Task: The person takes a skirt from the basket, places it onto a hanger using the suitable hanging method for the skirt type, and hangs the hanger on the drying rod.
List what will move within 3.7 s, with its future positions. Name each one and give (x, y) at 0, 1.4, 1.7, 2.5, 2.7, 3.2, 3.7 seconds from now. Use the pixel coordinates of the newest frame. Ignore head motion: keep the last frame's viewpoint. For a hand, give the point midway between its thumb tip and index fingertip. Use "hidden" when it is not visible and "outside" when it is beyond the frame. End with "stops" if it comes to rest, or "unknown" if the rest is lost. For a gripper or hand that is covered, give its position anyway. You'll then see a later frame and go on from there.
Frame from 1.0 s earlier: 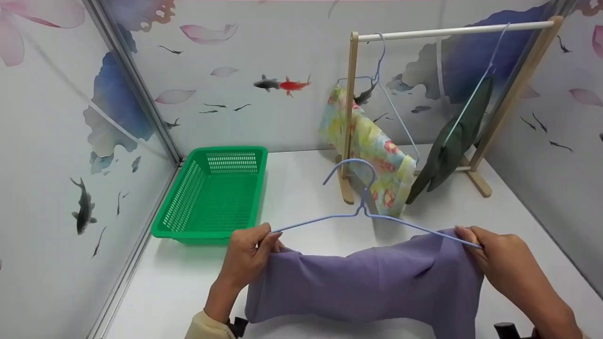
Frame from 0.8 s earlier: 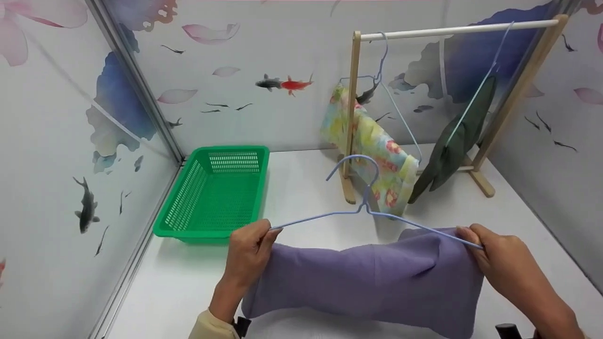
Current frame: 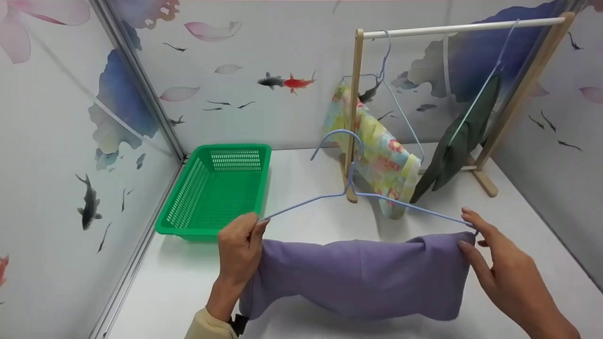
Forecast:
purple skirt: (358, 277) (355, 299) (359, 304) (375, 303) (383, 302) (400, 283) (416, 266)
light blue wire hanger: (351, 191) (376, 224) (374, 225) (372, 226) (382, 224) (421, 190) (443, 164)
left hand: (265, 231) (278, 243) (280, 243) (290, 241) (288, 235) (281, 232) (279, 243)
right hand: (462, 232) (431, 264) (434, 275) (447, 277) (459, 277) (493, 264) (515, 255)

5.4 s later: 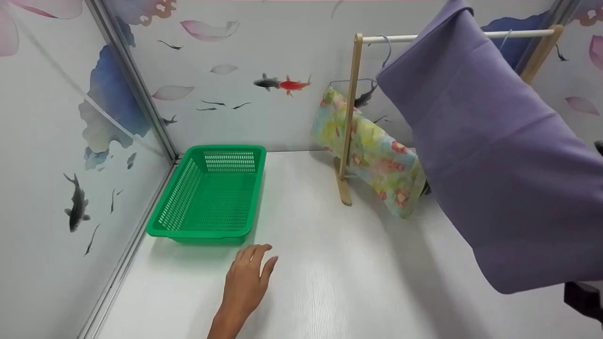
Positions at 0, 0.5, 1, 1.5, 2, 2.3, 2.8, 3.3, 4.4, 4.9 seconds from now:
purple skirt: hidden hidden (496, 159) (455, 191) (444, 168) (436, 161) (419, 162) (414, 154) stops
light blue wire hanger: hidden hidden (571, 50) (484, 84) (470, 68) (461, 66) (439, 76) stops
left hand: (280, 254) (280, 256) (280, 257) (278, 260) (278, 259) (278, 260) (273, 261) (273, 263) stops

